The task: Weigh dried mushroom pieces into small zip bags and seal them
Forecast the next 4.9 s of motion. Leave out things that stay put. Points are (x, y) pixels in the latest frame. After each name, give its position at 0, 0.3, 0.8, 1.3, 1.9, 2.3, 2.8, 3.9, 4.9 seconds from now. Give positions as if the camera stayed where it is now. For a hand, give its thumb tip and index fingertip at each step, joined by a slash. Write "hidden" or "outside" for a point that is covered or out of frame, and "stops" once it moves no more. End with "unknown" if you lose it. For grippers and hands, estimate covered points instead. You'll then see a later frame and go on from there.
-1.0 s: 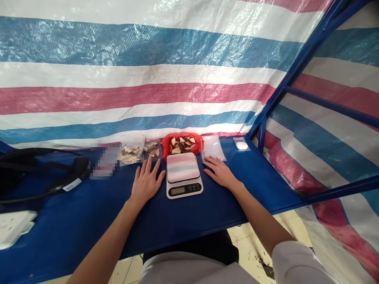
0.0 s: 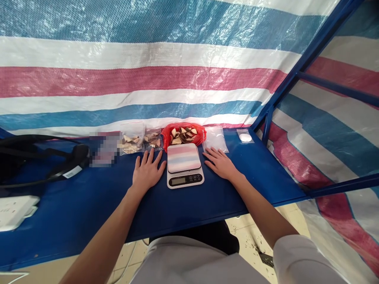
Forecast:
small clear zip bag: (131, 140) (131, 140) (131, 140) (131, 140) (131, 134) (130, 133) (131, 134) (151, 135) (174, 150)
left hand: (164, 163)/(161, 151) (165, 162)/(161, 151) (159, 156)/(158, 149) (146, 142)/(144, 131) (140, 144)/(143, 138) (142, 142)/(143, 138) (141, 142)/(142, 140) (157, 138)/(158, 134) (165, 148)/(165, 145)
right hand: (205, 162)/(202, 153) (206, 162)/(202, 153) (206, 160)/(201, 153) (202, 158)/(198, 153) (202, 158)/(198, 153) (201, 158)/(198, 153) (202, 158)/(198, 153) (187, 149)/(180, 142) (187, 144)/(188, 140)

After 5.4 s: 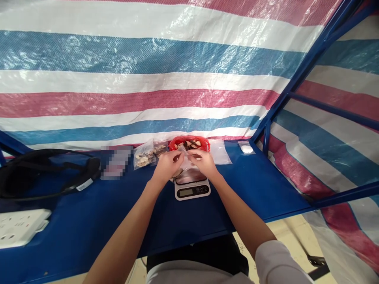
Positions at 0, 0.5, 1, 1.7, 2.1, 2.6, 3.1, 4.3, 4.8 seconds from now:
small clear zip bag: (184, 163) (181, 162) (181, 157) (181, 159) (180, 158) (182, 159) (183, 159) (184, 157) (180, 149)
left hand: (185, 155)/(186, 160) (185, 147)/(183, 154) (186, 145)/(184, 153) (186, 148)/(183, 154) (181, 151)/(178, 156) (183, 148)/(180, 155) (177, 154)/(174, 155) (186, 155)/(186, 144) (178, 153)/(173, 151)
right hand: (188, 157)/(186, 153) (185, 153)/(182, 151) (183, 149)/(184, 153) (184, 150)/(184, 152) (187, 146)/(188, 149) (183, 152)/(187, 156) (190, 150)/(190, 153) unknown

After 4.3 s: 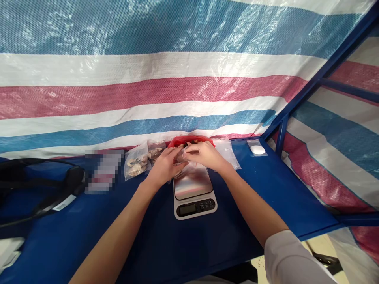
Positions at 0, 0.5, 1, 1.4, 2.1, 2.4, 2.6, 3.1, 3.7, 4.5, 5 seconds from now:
small clear zip bag: (184, 164) (179, 157) (183, 144) (183, 138) (190, 136) (191, 134) (190, 135) (189, 137) (191, 135) (189, 139) (188, 134)
left hand: (187, 162)/(186, 147) (177, 161)/(171, 157) (181, 149)/(174, 143) (179, 140)/(173, 137) (186, 125)/(185, 132) (190, 122)/(187, 130) (192, 123)/(188, 130) (188, 131)/(181, 139) (190, 126)/(183, 136) (184, 136)/(180, 138) (182, 131)/(177, 130)

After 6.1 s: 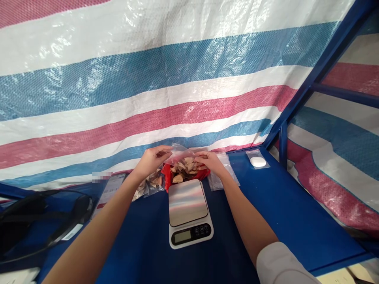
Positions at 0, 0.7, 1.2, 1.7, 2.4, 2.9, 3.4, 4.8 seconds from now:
small clear zip bag: (182, 155) (184, 154) (184, 153) (179, 155) (167, 160) (178, 175) (182, 192) (185, 195)
left hand: (173, 154)/(173, 150) (178, 150)/(177, 152) (180, 149)/(177, 156) (173, 149)/(171, 156) (158, 156)/(159, 158) (163, 173)/(165, 174) (166, 183)/(168, 181) (177, 178)/(179, 178)
right hand: (194, 159)/(192, 156) (197, 154)/(195, 156) (196, 155)/(195, 155) (191, 158)/(189, 158) (184, 158)/(184, 156) (192, 173)/(192, 169) (196, 181)/(197, 176) (195, 177)/(196, 175)

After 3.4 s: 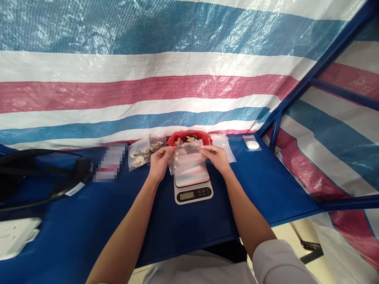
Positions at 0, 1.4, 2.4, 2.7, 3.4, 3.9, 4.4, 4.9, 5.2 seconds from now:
small clear zip bag: (187, 159) (190, 161) (192, 167) (194, 166) (223, 147) (221, 148) stops
left hand: (174, 148)/(174, 150) (186, 144)/(186, 146) (190, 152)/(189, 153) (189, 150)/(188, 153) (223, 155)/(224, 154) (223, 162)/(222, 161) (224, 163)/(223, 160) (226, 163)/(222, 157) (211, 159)/(210, 154)
right hand: (201, 151)/(200, 148) (201, 146)/(200, 147) (194, 150)/(193, 151) (201, 147)/(199, 150) (230, 132)/(228, 134) (228, 135)/(227, 133) (218, 146)/(214, 143) (219, 143)/(215, 140) (221, 149)/(215, 145)

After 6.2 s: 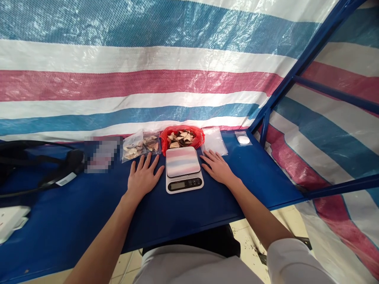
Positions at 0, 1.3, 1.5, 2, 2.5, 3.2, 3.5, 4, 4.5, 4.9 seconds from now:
small clear zip bag: (133, 147) (133, 147) (133, 147) (133, 147) (136, 143) (136, 145) (138, 142) (168, 143) (172, 149) (172, 152)
left hand: (162, 168)/(158, 156) (159, 165)/(156, 157) (151, 158)/(152, 151) (144, 153)/(146, 141) (142, 152)/(145, 144) (138, 148)/(141, 143) (135, 143)/(136, 137) (158, 146)/(159, 142) (159, 149)/(158, 148) (157, 148)/(157, 144)
right hand: (203, 165)/(200, 156) (203, 164)/(200, 157) (203, 162)/(199, 156) (200, 160)/(197, 155) (201, 160)/(197, 156) (202, 160)/(197, 155) (202, 156)/(196, 152) (184, 144)/(181, 136) (185, 145)/(184, 140) (183, 147)/(182, 140)

